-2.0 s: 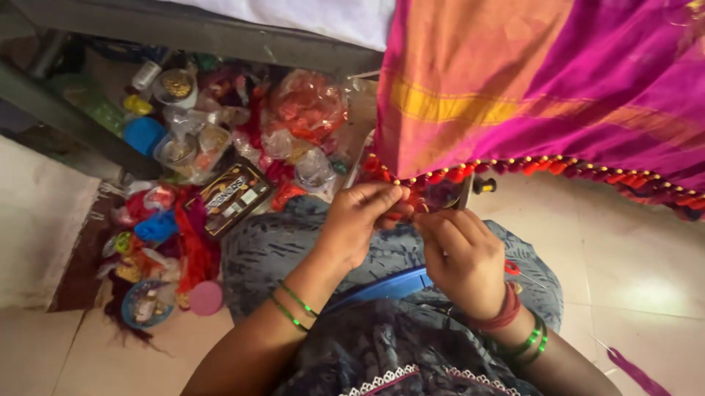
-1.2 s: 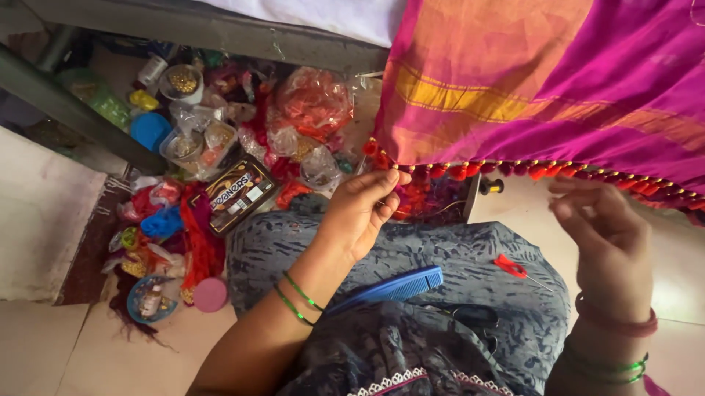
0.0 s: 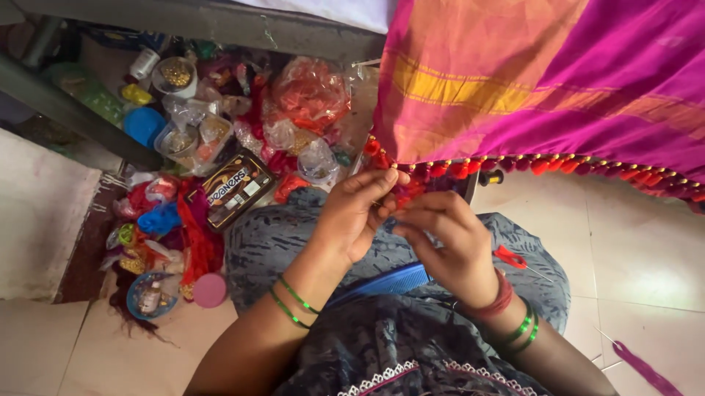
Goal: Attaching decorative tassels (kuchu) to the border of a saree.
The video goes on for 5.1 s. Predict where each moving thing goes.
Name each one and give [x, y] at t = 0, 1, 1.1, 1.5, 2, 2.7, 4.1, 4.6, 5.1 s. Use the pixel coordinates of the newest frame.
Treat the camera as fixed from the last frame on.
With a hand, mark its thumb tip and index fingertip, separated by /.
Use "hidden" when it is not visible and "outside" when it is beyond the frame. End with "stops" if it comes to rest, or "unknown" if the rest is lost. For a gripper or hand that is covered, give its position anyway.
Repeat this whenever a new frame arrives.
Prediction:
pink and orange saree: [534, 86] [536, 100] [534, 104] [527, 105] [530, 91] [524, 92] [528, 91] [535, 97] [548, 95]
magenta thread tassel: [397, 191] [395, 195] [393, 196] [394, 189] hidden hidden hidden hidden [378, 232]
left hand: [388, 173]/[399, 178] [377, 175]/[390, 179] [377, 175]/[390, 179] [380, 169]/[393, 173] [378, 162]/[389, 160] [384, 172]/[391, 171] [388, 179]/[398, 179] [394, 181]/[403, 186] [403, 197]/[402, 198]
right hand: [399, 225]/[405, 213] [395, 224]/[395, 213] [397, 224]/[396, 214] [380, 242]/[375, 227] [424, 239]/[415, 239] [467, 228]/[460, 234] [481, 247]/[481, 211] [481, 232]/[468, 202] [423, 183]/[407, 173]

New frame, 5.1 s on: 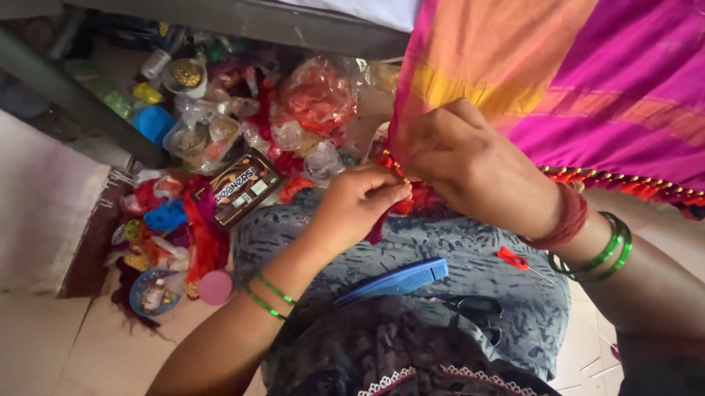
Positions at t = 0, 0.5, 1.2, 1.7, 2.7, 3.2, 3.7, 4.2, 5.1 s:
pink and orange saree: [549, 86] [560, 85] [543, 90] [566, 87] [575, 85] [541, 82] stops
magenta thread tassel: [378, 225] [377, 218] [377, 207] hidden hidden [401, 193] hidden hidden [399, 202]
left hand: [404, 190]/[403, 191] [389, 171]/[386, 161] [387, 190]/[388, 181] [395, 181]/[398, 174] [398, 178]/[401, 171] [400, 191]/[395, 182] [408, 189]/[397, 186] [404, 188]/[398, 185] [397, 189]/[393, 186]
right hand: [423, 175]/[408, 164] [394, 151]/[390, 148] [433, 210]/[417, 199] [401, 157]/[392, 144] [401, 153]/[395, 144] [419, 183]/[416, 179] [414, 182]/[410, 179] [411, 181]/[411, 177] [419, 194]/[409, 170]

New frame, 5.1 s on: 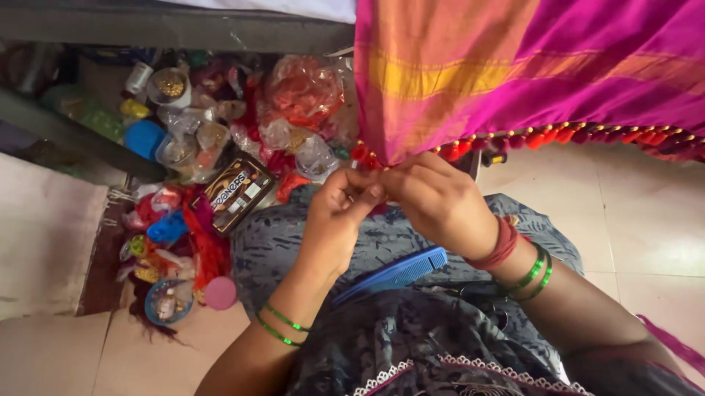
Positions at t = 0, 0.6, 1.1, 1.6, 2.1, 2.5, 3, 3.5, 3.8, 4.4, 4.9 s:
magenta thread tassel: [380, 202] [383, 197] [385, 193] [385, 197] [376, 199] hidden hidden hidden [387, 196] [385, 208] [364, 217]
left hand: [379, 189]/[374, 187] [382, 195]/[383, 192] [386, 205]/[380, 202] [378, 191]/[386, 175] [368, 178]/[360, 179] [380, 186]/[377, 186] [376, 187]/[376, 186] [379, 192]/[373, 188] [387, 198]/[381, 192] [383, 192]/[375, 191] [363, 196]/[360, 195]
right hand: [397, 194]/[382, 171] [399, 196]/[397, 184] [394, 170]/[393, 166] [399, 197]/[396, 191] [414, 189]/[391, 179] [408, 195]/[400, 184] [392, 183]/[388, 159] [401, 186]/[392, 172] [407, 194]/[403, 184] [419, 193]/[418, 188] [401, 201]/[397, 195]

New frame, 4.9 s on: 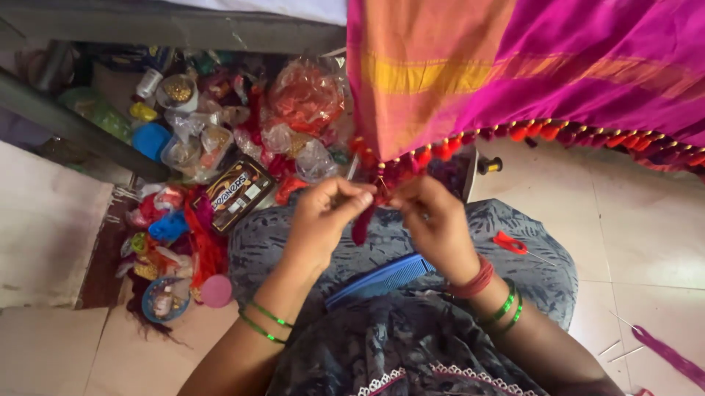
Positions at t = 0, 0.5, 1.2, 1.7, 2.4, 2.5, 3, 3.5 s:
magenta thread tassel: [366, 217] [374, 159] [373, 149] [369, 148] [376, 140] [379, 132] [377, 141] [380, 144]
large black-handled scissors: hidden [458, 306] [459, 282] [461, 262] [467, 235] [481, 232] [472, 196] [447, 177]
left hand: [366, 196]/[363, 195] [364, 165]/[357, 164] [359, 157]/[354, 160] [348, 158]/[344, 158] [364, 130]/[373, 127] [376, 124]/[384, 124] [376, 148]/[381, 146] [380, 156]/[386, 156]
right hand: [403, 202]/[400, 196] [471, 308]/[458, 293] outside/[549, 370] [493, 328]/[489, 319] [476, 283]/[494, 266] [489, 280]/[507, 263] [474, 245]/[501, 228] [447, 225]/[480, 204]

